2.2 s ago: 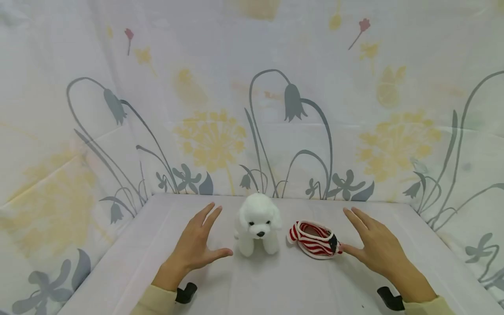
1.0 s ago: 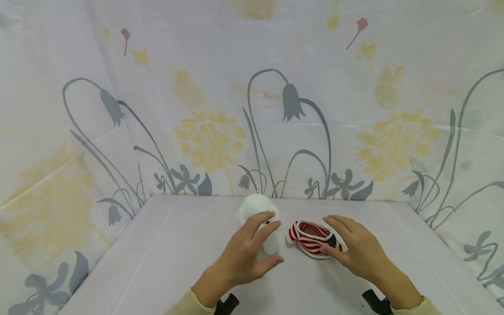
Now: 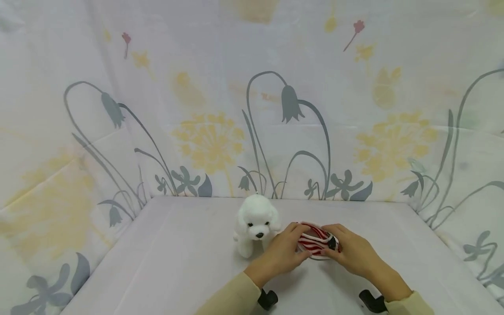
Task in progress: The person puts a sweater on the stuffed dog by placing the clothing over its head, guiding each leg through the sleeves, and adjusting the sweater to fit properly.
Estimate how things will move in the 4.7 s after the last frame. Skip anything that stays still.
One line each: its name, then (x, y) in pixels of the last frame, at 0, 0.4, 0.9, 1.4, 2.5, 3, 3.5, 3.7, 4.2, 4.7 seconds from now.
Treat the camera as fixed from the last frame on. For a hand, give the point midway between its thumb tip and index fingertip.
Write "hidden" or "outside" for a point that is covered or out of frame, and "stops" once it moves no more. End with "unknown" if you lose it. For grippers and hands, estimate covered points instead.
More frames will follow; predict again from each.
red and white striped sweater: (317, 242) (316, 242) (316, 248) (318, 254) (283, 232) (265, 201) (258, 201) (257, 204) (257, 209) (261, 213)
left hand: (313, 239) (313, 240) (309, 246) (311, 251) (277, 227) (255, 201) (249, 203) (250, 204) (254, 216) (259, 222)
right hand: (322, 239) (322, 242) (325, 247) (325, 247) (297, 229) (279, 200) (270, 204) (267, 206) (264, 216) (268, 222)

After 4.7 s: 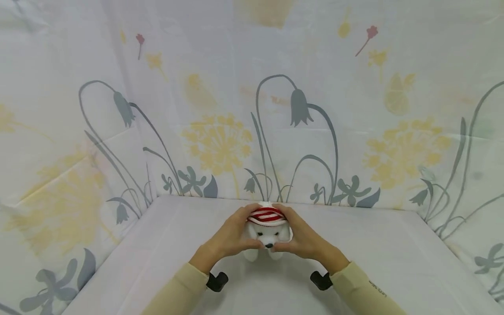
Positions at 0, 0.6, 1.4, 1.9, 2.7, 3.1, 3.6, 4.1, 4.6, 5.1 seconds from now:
white stuffed dog: (266, 235) (281, 236) (287, 237) (286, 234) (286, 225) (286, 225) (285, 227) (280, 228) (278, 226) (282, 226)
red and white striped sweater: (267, 215) (281, 217) (283, 218) (283, 227) (283, 233) (284, 240) (283, 244) (278, 249) (277, 243) (282, 246)
left hand: (265, 225) (278, 225) (279, 227) (277, 231) (278, 232) (276, 232) (278, 222) (277, 225) (272, 220) (276, 220)
right hand: (274, 225) (287, 227) (292, 229) (291, 231) (291, 236) (296, 230) (290, 224) (287, 230) (290, 239) (293, 236)

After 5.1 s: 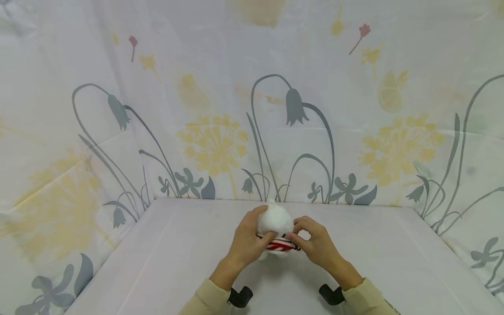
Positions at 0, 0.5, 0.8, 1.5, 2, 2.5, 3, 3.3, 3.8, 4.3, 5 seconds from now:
white stuffed dog: (276, 227) (279, 229) (280, 230) (283, 229) (288, 231) (289, 231) (293, 235) (286, 230) (282, 227) (281, 221) (281, 219)
red and white striped sweater: (280, 246) (283, 255) (284, 256) (286, 256) (288, 252) (292, 252) (294, 253) (288, 247) (284, 240) (282, 232) (281, 222)
left hand: (273, 220) (279, 228) (278, 229) (283, 229) (280, 231) (285, 226) (286, 230) (280, 222) (272, 214) (274, 221) (274, 226)
right hand: (291, 235) (286, 227) (286, 227) (286, 226) (291, 221) (294, 218) (299, 212) (300, 210) (295, 215) (291, 227) (287, 235)

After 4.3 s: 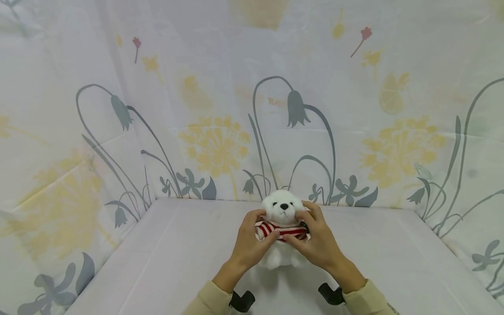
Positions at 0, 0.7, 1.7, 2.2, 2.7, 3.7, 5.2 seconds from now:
white stuffed dog: (282, 222) (282, 220) (281, 213) (288, 212) (293, 214) (291, 227) (288, 254)
left hand: (275, 221) (275, 227) (283, 233) (284, 238) (282, 239) (285, 238) (276, 234)
right hand: (292, 227) (288, 235) (284, 235) (281, 235) (282, 240) (287, 239) (285, 242)

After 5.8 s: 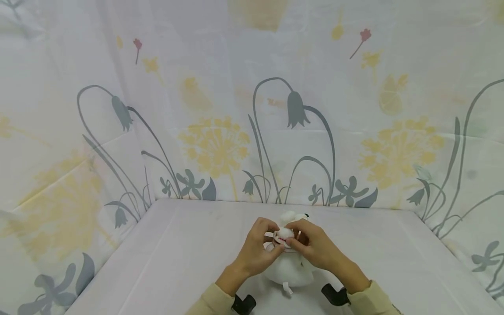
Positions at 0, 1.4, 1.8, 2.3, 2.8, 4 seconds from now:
white stuffed dog: (287, 257) (289, 255) (284, 259) (276, 252) (273, 250) (277, 265)
red and white striped sweater: (280, 242) (286, 247) (284, 248) (280, 238) (276, 234) (266, 257)
left hand: (284, 237) (277, 239) (281, 234) (269, 229) (264, 228) (271, 234)
right hand: (287, 235) (291, 229) (284, 233) (283, 241) (288, 236) (280, 244)

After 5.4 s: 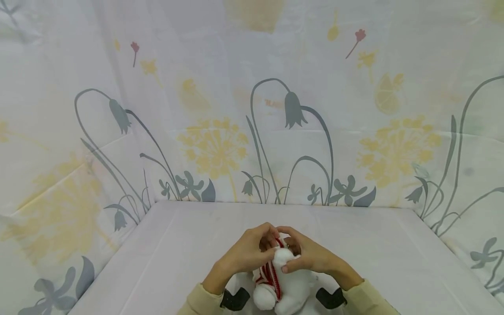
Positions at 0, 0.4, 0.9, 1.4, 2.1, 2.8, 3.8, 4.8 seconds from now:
white stuffed dog: (282, 275) (282, 274) (282, 263) (279, 261) (278, 261) (279, 261) stops
red and white striped sweater: (270, 269) (270, 268) (271, 258) (271, 255) (272, 255) (272, 254) stops

